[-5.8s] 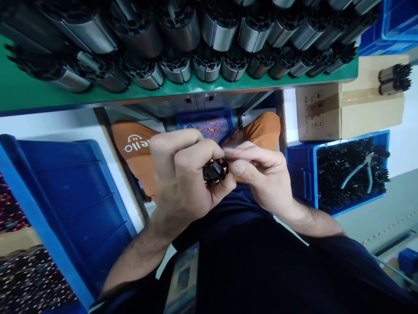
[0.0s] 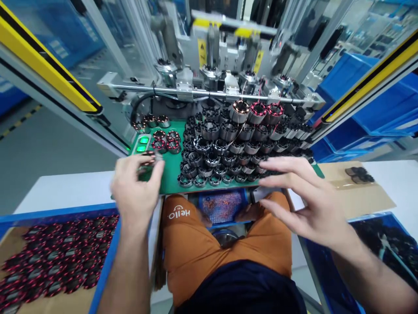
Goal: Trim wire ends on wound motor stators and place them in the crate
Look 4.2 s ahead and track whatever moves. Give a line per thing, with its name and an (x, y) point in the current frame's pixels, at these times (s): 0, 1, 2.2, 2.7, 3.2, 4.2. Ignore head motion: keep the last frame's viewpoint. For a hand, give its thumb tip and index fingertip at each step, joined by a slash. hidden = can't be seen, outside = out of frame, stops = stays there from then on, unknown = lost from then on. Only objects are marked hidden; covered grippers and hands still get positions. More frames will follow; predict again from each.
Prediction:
copper-wound motor stator: (150, 162) (260, 211) (256, 223) (255, 226) (253, 226) (250, 226)
left hand: (162, 160)/(157, 158) (257, 228)/(255, 220) (252, 223)/(253, 222) unknown
right hand: (263, 204)/(259, 191) (266, 207)/(247, 196) (263, 234)/(257, 203) (261, 235)/(258, 201) (274, 212)/(273, 210) (266, 232)/(269, 225)

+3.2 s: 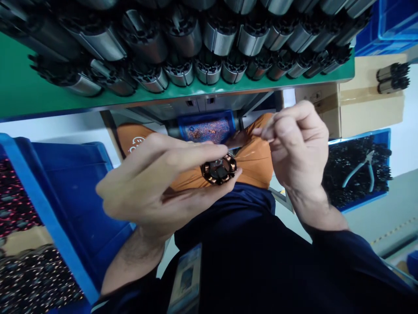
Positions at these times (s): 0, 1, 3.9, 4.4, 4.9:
copper-wound motor stator: (224, 158) (217, 159) (237, 173) (242, 175) (242, 171)
right hand: (268, 131)/(266, 127) (247, 165)/(254, 154) (273, 181)/(285, 171) (260, 183)/(281, 182) (259, 175)/(273, 181)

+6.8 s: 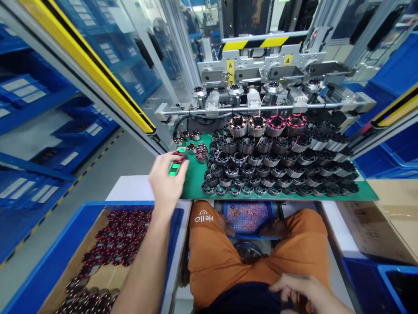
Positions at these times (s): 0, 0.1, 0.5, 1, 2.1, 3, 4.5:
red-wound motor stator: (181, 158) (178, 171) (276, 252) (288, 242) (281, 255) (271, 264) (274, 259)
left hand: (190, 163)/(185, 162) (193, 173)/(182, 168) (274, 272)/(273, 233) unknown

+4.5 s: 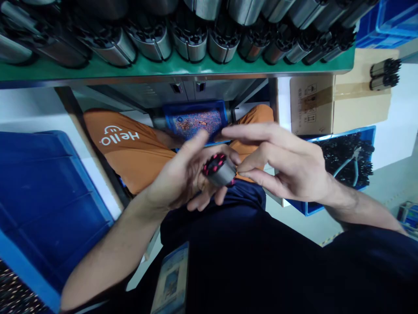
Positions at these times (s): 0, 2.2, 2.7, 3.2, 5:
red-wound motor stator: (219, 169) (231, 174) (205, 173) (173, 172) hidden
left hand: (211, 137)/(237, 169) (220, 188)/(247, 183) unknown
right hand: (241, 180)/(238, 176) (243, 187)/(250, 187) (250, 172)/(253, 183) (264, 179)/(259, 170) (225, 95)/(198, 98)

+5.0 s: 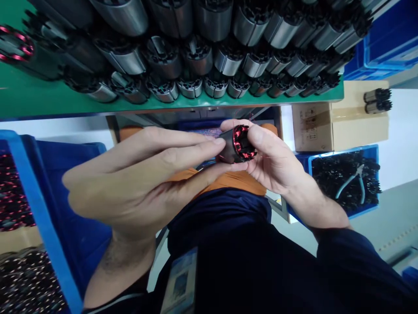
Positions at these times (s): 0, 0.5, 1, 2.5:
red-wound motor stator: (238, 144) (251, 132) (233, 150) hidden
left hand: (213, 186)/(233, 151) (211, 166)/(211, 170) (220, 155)/(220, 156) unknown
right hand: (244, 128)/(223, 127) (254, 127)/(245, 114) (237, 153)/(227, 129) (248, 173)/(251, 156)

